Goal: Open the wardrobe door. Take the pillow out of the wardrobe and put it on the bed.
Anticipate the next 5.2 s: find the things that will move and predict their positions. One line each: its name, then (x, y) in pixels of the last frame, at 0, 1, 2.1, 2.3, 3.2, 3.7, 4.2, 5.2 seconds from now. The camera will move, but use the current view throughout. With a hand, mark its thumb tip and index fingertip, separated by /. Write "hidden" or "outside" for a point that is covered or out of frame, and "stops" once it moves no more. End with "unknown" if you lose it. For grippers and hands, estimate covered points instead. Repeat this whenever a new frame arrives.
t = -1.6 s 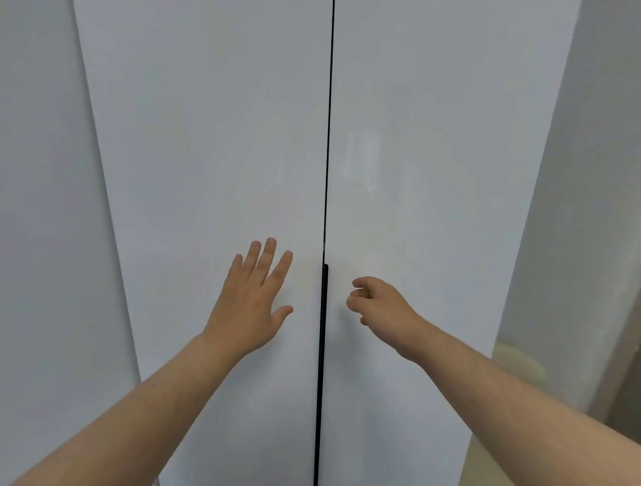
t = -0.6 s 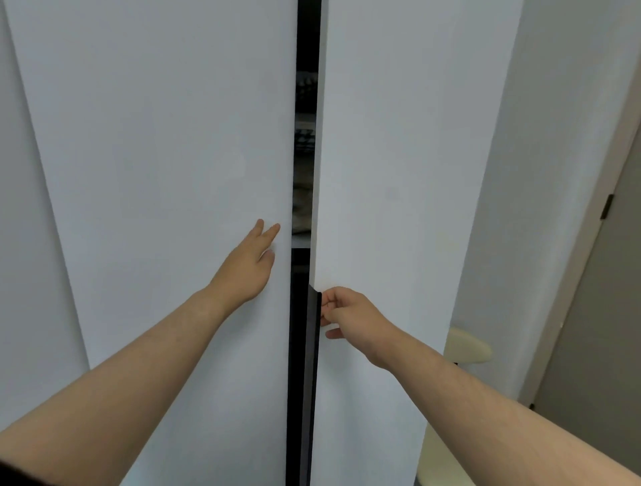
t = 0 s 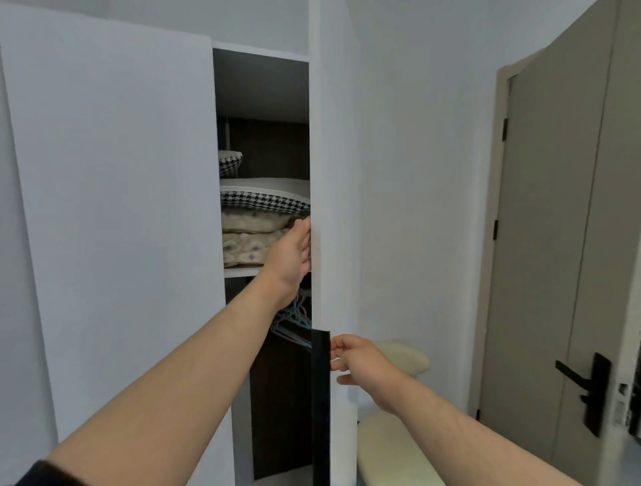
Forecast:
white wardrobe door with black handle: (334, 291) (415, 256) (356, 221) stops
plain white wardrobe door: (125, 271) (125, 271) (131, 232) (126, 230) (99, 212) (9, 218) outside outside
left hand: (302, 221)/(323, 217) (404, 285)/(407, 288) (235, 239)/(206, 210) (225, 244)/(203, 212) (170, 267)/(144, 216) outside outside (163, 227)/(160, 210)
right hand: (339, 366)/(321, 353) (455, 333)/(449, 296) (259, 297)/(253, 259) (257, 301)/(253, 262) (220, 272)/(227, 248) (12, 145)/outside outside (253, 215)/(252, 200)

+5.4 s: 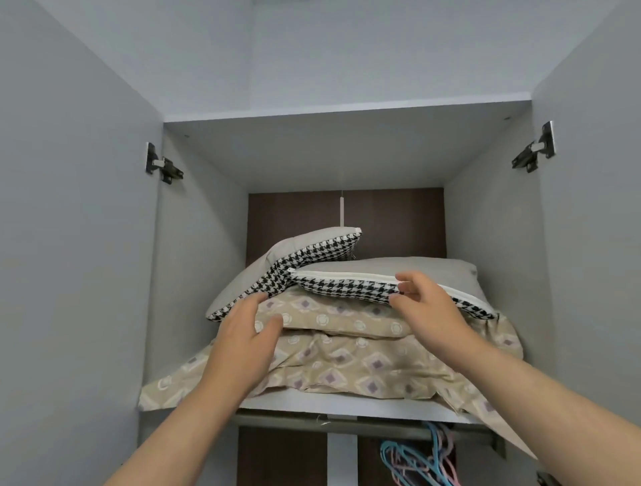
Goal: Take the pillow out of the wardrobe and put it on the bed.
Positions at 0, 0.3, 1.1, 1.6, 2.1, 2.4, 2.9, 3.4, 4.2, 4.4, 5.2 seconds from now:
gray pillow with houndstooth underside: (280, 266) (280, 266) (289, 281) (290, 282) (327, 313) (345, 418) outside hidden hidden hidden hidden
left hand: (277, 314)/(269, 287) (269, 284)/(248, 260) (255, 276)/(248, 287) (248, 270)/(227, 282) (259, 300)/(230, 303) (241, 388)/(208, 381) outside unknown
right hand: (389, 294)/(390, 275) (357, 270)/(361, 245) (315, 250)/(331, 256) (319, 242)/(348, 244) (392, 281)/(427, 284) (456, 415)/(512, 413) unknown

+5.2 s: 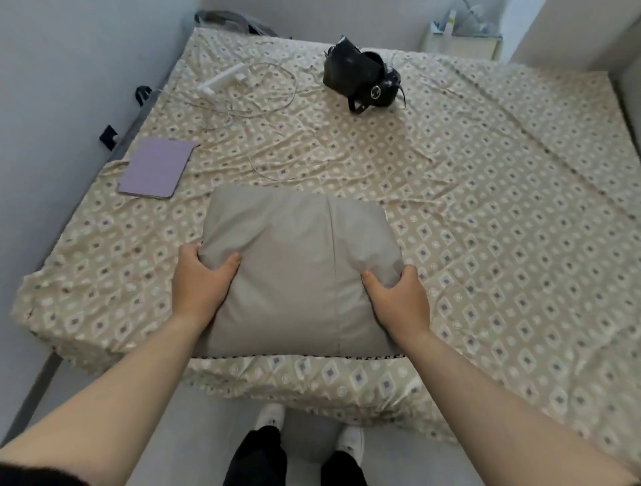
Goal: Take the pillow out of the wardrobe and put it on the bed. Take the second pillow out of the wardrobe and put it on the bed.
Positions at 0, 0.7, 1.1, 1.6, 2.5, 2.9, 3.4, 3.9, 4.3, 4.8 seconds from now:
gray pillow with houndstooth underside: (301, 274) (297, 293) (294, 305) stops
left hand: (239, 252)/(210, 253) (268, 289)/(250, 285) (265, 273)/(251, 262) (377, 222)/(381, 202) unknown
right hand: (366, 269)/(390, 276) (334, 320)/(353, 325) (339, 296)/(367, 287) (550, 350)/(596, 333) unknown

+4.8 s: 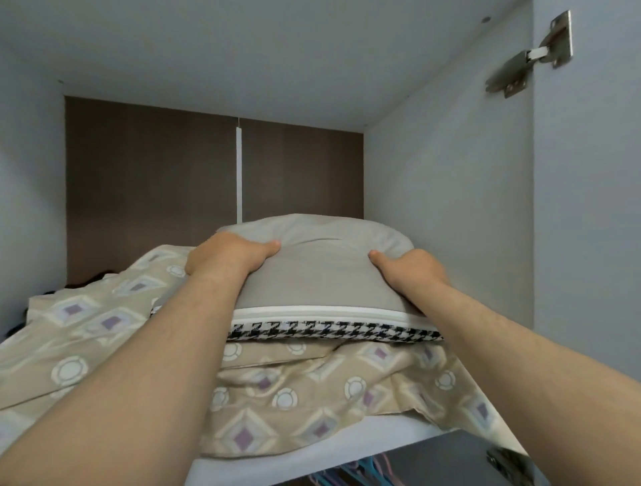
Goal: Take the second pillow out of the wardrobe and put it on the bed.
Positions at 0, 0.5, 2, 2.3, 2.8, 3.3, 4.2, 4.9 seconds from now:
gray pillow with houndstooth underside: (316, 274) (355, 251) hidden hidden hidden hidden hidden hidden
left hand: (283, 239)/(231, 246) (274, 208)/(220, 220) unknown
right hand: (373, 249)/(399, 269) (453, 224)/(482, 233) unknown

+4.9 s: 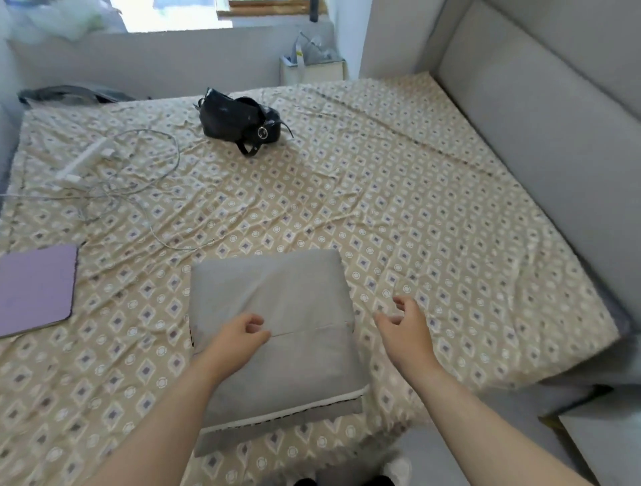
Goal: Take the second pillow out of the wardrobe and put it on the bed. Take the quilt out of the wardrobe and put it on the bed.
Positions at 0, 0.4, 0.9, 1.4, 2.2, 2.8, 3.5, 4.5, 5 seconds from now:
left hand: (268, 330)/(264, 321) (521, 365)/(527, 351) unknown
right hand: (375, 309)/(391, 294) outside unknown

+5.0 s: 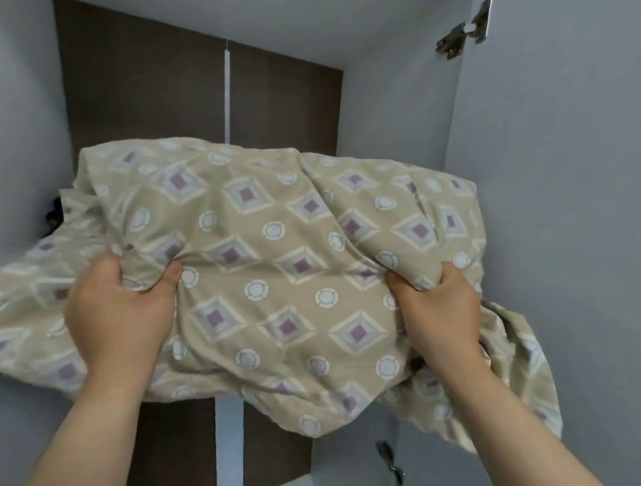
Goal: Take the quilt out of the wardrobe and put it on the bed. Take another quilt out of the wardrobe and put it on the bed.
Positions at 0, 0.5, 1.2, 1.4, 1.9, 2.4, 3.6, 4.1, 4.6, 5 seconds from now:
beige diamond-patterned quilt: (285, 286) outside hidden hidden hidden hidden hidden hidden hidden hidden
left hand: (181, 255)/(145, 279) outside unknown
right hand: (391, 264)/(415, 273) outside unknown

